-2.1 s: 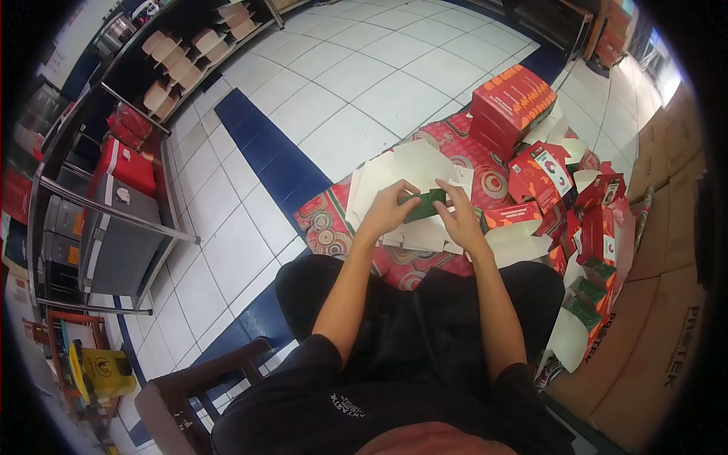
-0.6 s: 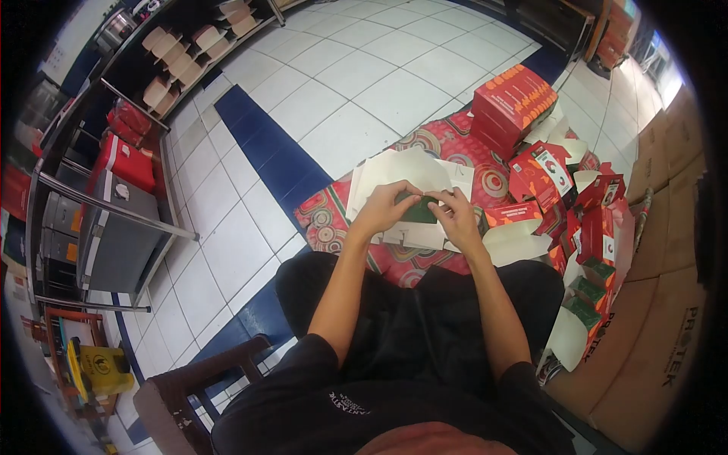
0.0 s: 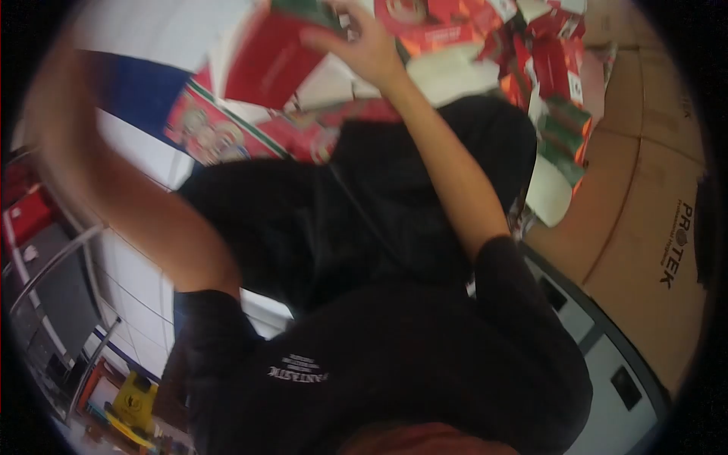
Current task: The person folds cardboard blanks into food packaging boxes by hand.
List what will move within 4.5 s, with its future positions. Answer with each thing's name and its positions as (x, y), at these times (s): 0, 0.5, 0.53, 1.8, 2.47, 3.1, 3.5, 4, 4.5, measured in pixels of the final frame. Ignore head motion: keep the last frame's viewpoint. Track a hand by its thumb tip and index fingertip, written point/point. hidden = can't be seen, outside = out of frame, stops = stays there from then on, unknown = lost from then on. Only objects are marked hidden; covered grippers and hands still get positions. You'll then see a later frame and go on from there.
red and green cardboard box blank: (279, 55) (275, 86) (275, 86) (286, 84) (520, 17) (541, 41) stops
left hand: (201, 5)/outside (235, 43)/(218, 8) (235, 44)/(218, 10) (246, 56)/(228, 35) (203, 29)/(189, 19) unknown
right hand: (301, 46)/(321, 9) (315, 11)/(318, 7) (318, 11)/(318, 8) (329, 11)/(325, 15) outside (389, 1)/(363, 3) outside/(358, 4) (383, 2)/(353, 7) (380, 2)/(350, 8)

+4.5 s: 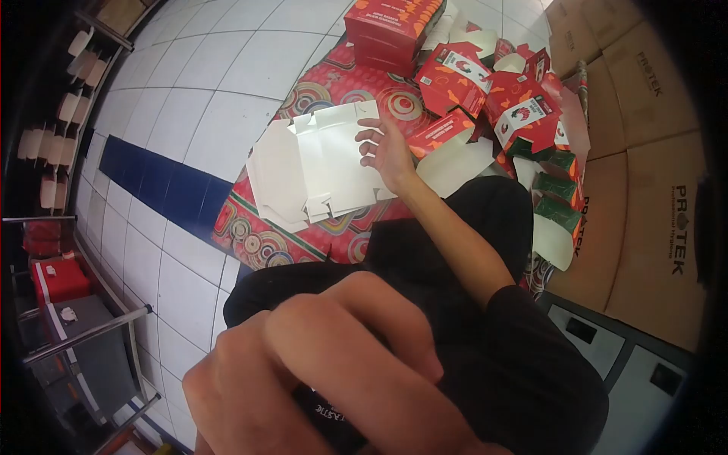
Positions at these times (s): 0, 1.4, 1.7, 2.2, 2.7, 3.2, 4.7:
left hand: outside (225, 72)/(282, 51) (153, 193)/(282, 229) (117, 454)/outside outside outside (367, 423)/(401, 415)

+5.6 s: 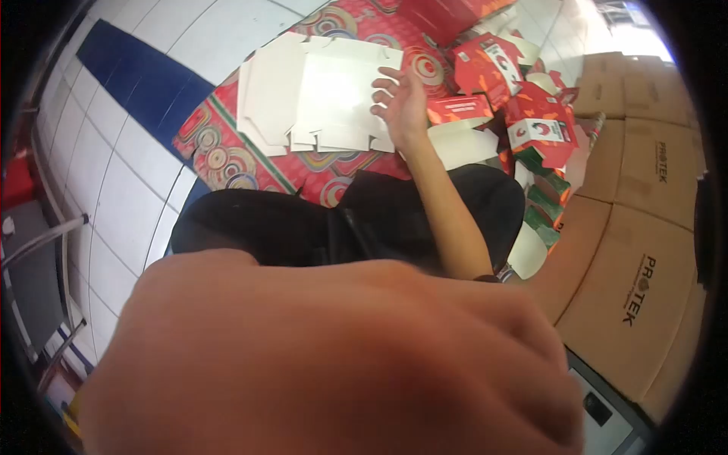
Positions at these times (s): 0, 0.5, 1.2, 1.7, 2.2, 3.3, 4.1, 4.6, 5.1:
left hand: (422, 428)/(436, 413) (411, 437)/(425, 424) (438, 444)/(455, 429) outside unknown
right hand: (410, 68)/(380, 72) (411, 69)/(380, 72) (409, 68)/(379, 72) (410, 69)/(377, 73) (410, 69)/(379, 73) (410, 69)/(379, 74) (410, 68)/(378, 74) (363, 114)/(381, 94) (360, 124)/(378, 105)

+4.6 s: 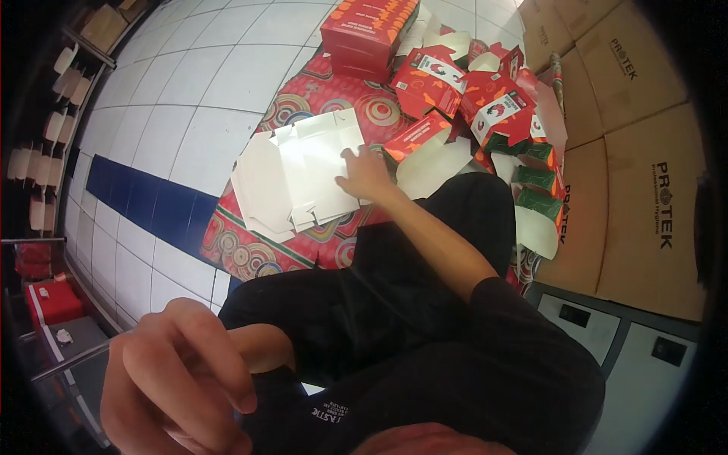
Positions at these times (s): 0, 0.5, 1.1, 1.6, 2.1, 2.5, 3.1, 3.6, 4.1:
red and green cardboard box blank: (307, 171) (307, 171) (305, 173) (302, 173) (301, 174) (298, 175) stops
left hand: outside outside outside outside outside outside (281, 454)/outside outside outside

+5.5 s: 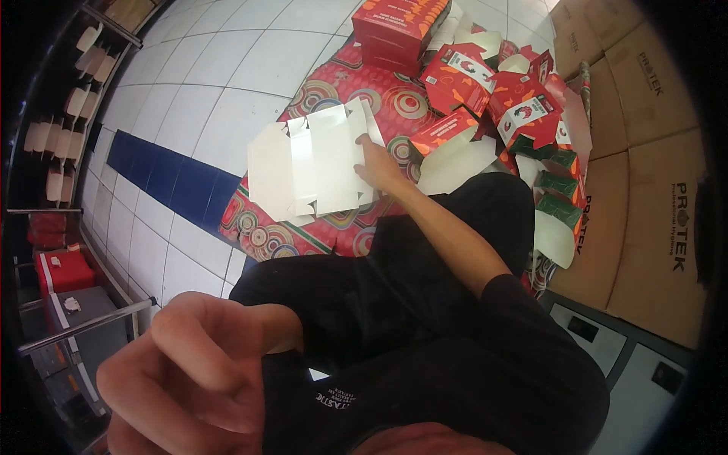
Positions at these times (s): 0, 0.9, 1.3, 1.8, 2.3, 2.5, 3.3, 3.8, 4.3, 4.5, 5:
red and green cardboard box blank: (315, 163) (313, 162) (313, 163) (311, 164) (311, 164) (311, 164) (312, 164) (312, 164) (307, 155) (302, 134) (341, 122)
right hand: (359, 167)/(361, 142) (359, 168)/(360, 143) (358, 169)/(360, 143) (357, 168)/(359, 144) (357, 170)/(359, 145) (357, 170)/(359, 145) (357, 171)/(359, 147) (356, 171)/(358, 147) (348, 139)/(343, 143) (370, 114)/(355, 118) (369, 108)/(373, 91)

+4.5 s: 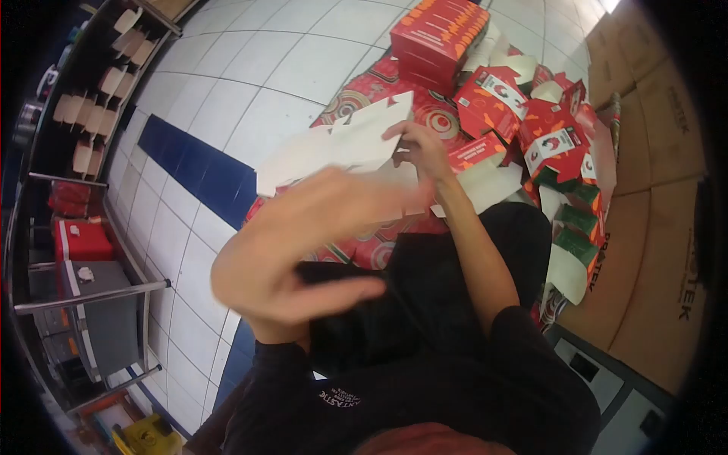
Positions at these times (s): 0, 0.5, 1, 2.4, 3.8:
red and green cardboard box blank: (332, 146) (371, 139) (361, 144) (320, 134) (302, 167)
left hand: (407, 309)/(423, 235) (359, 144)/(359, 127) (342, 132)/(348, 124) (384, 130)/(382, 115) (346, 158)/(337, 157)
right hand: (400, 133)/(385, 135) (399, 128)/(405, 111) (404, 123)/(398, 121) (399, 128)/(403, 115) (360, 175)/(361, 166)

